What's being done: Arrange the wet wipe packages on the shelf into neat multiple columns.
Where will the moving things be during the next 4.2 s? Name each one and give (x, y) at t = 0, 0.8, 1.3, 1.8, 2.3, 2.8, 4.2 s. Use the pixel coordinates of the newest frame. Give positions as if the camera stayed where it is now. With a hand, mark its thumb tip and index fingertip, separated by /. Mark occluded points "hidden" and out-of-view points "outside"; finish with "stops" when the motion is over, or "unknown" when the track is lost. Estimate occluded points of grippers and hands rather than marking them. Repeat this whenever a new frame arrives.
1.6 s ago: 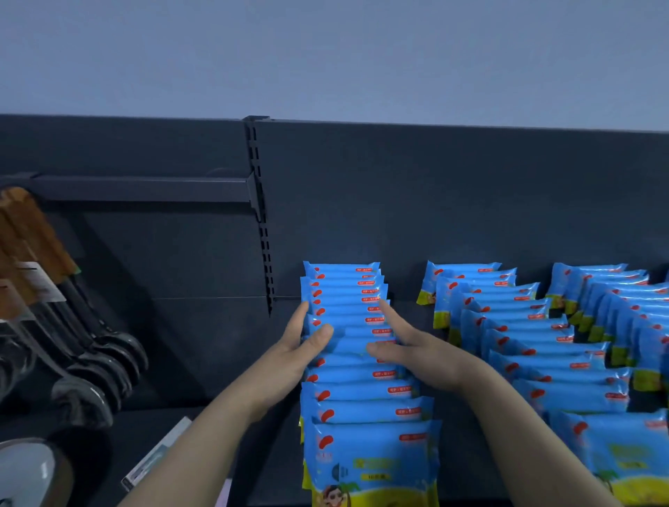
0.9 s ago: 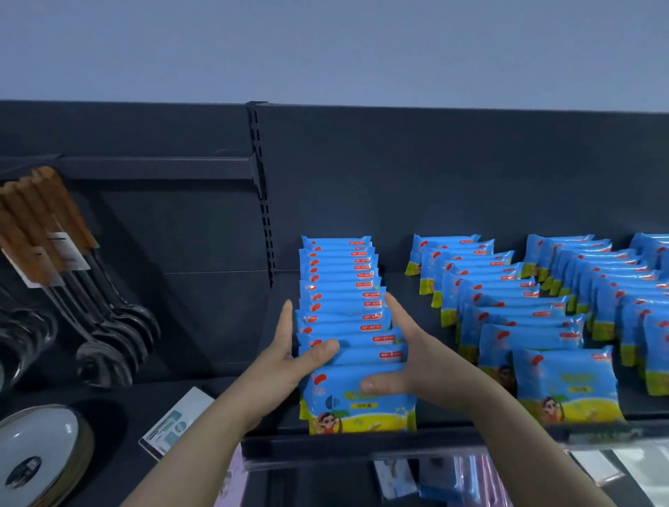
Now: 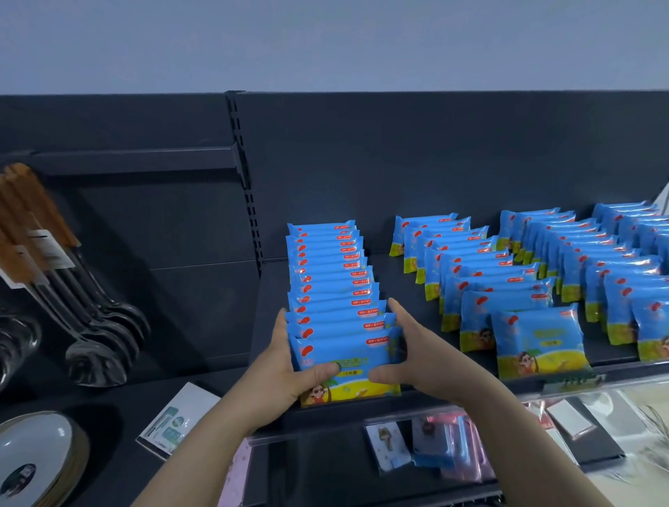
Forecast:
row of blue wet wipe packs: (334, 305) (303, 305) stops
row of blue wet wipe packs: (483, 291) (472, 292) (468, 293) (468, 295) (456, 300) (453, 300) (475, 294)
left hand: (339, 366)/(317, 315) (535, 325)/(460, 272) (519, 290)/(436, 263) (493, 245)/(444, 232) (459, 234)/(441, 228) (441, 230)/(422, 228) (452, 253)/(449, 265)
right hand: (364, 378)/(385, 295) (545, 346)/(569, 272) (540, 322)/(542, 249) (512, 278)/(506, 246) (484, 251)/(484, 215) (458, 243)/(450, 224) (530, 262)/(502, 253)

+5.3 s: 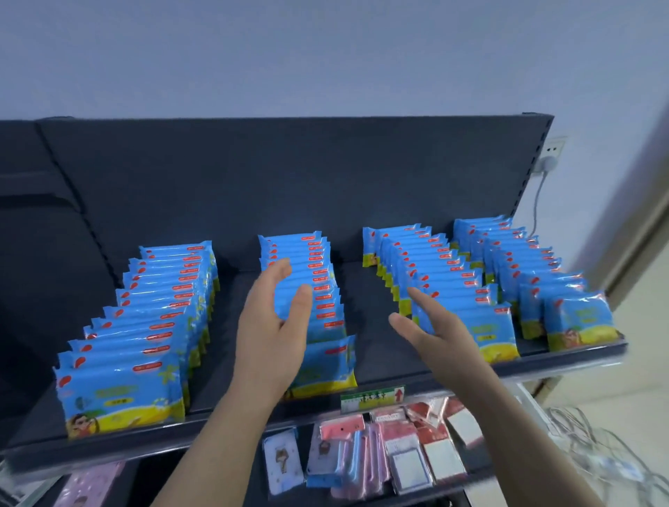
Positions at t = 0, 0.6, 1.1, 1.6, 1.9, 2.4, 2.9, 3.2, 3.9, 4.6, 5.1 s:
row of blue wet wipe packs: (439, 287) (444, 292) (437, 297) (428, 301) (425, 301) (418, 303) (425, 303) (435, 295) stops
row of blue wet wipe packs: (528, 277) (528, 277) (528, 277) (528, 277) (528, 277) (528, 277) (528, 277) (528, 277) (528, 277) (518, 286) (509, 292)
left hand: (304, 285)/(295, 259) (481, 310)/(434, 278) (459, 282)/(388, 269) (426, 251)/(412, 249) (426, 239)/(390, 234) (389, 223)/(376, 226) (399, 251)/(401, 262) (412, 266)/(407, 272) (443, 286)/(417, 268) (551, 276)/(513, 272) (513, 252)/(529, 266)
right hand: (392, 312)/(405, 281) (486, 301)/(490, 273) (478, 270)/(481, 258) (450, 247)/(459, 235) (435, 246)/(426, 240) (425, 232)/(422, 230) (447, 251)/(433, 262) (482, 260)/(455, 273) (535, 305)/(526, 280) (583, 304)/(577, 278) (556, 251)/(539, 249)

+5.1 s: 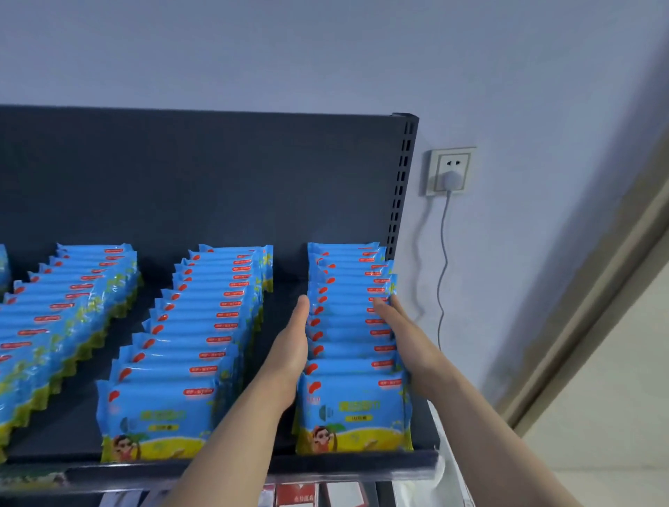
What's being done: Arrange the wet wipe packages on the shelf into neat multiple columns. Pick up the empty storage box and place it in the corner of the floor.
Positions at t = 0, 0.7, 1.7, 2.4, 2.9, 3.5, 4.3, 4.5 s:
left hand: (306, 298)/(338, 317) (300, 248)/(324, 265) (298, 331)/(334, 343) (233, 354)/(238, 315) (108, 462)/(134, 413) unknown
right hand: (375, 301)/(364, 294) (384, 254)/(377, 252) (405, 334)/(414, 312) (336, 383)/(371, 324) outside/(311, 472) unknown

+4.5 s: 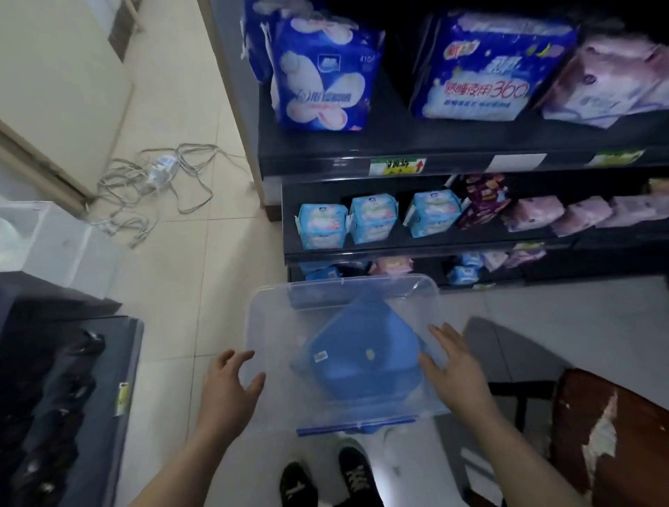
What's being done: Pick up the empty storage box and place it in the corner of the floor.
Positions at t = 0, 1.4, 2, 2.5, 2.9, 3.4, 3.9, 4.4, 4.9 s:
clear storage box with blue latches: (347, 353) (246, 437) outside hidden hidden hidden hidden hidden hidden
left hand: (264, 374)/(252, 352) outside unknown
right hand: (419, 356)/(429, 327) (364, 338)/(348, 305) outside unknown

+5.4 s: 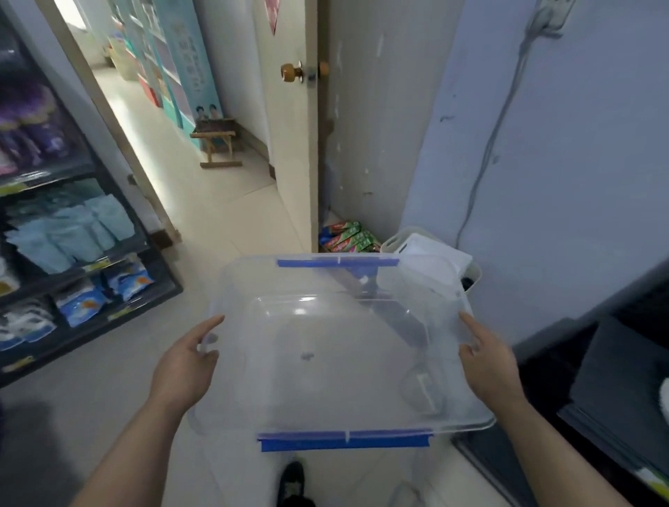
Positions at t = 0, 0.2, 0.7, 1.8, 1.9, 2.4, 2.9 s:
clear storage box with blue latches: (341, 350) (348, 304) (403, 245) (438, 227) (439, 232) (438, 237) (442, 224)
left hand: (212, 349)/(222, 315) (236, 287)/(248, 260) (321, 219)/(331, 203) (392, 202)/(400, 196) (393, 208)/(401, 202) (397, 215)/(407, 212) (410, 197)/(413, 192)
right hand: (468, 345)/(463, 314) (466, 324)/(467, 294) (499, 281)/(505, 258) (491, 265)/(501, 256) (489, 268)/(500, 259) (486, 274)/(497, 264) (488, 254)/(499, 244)

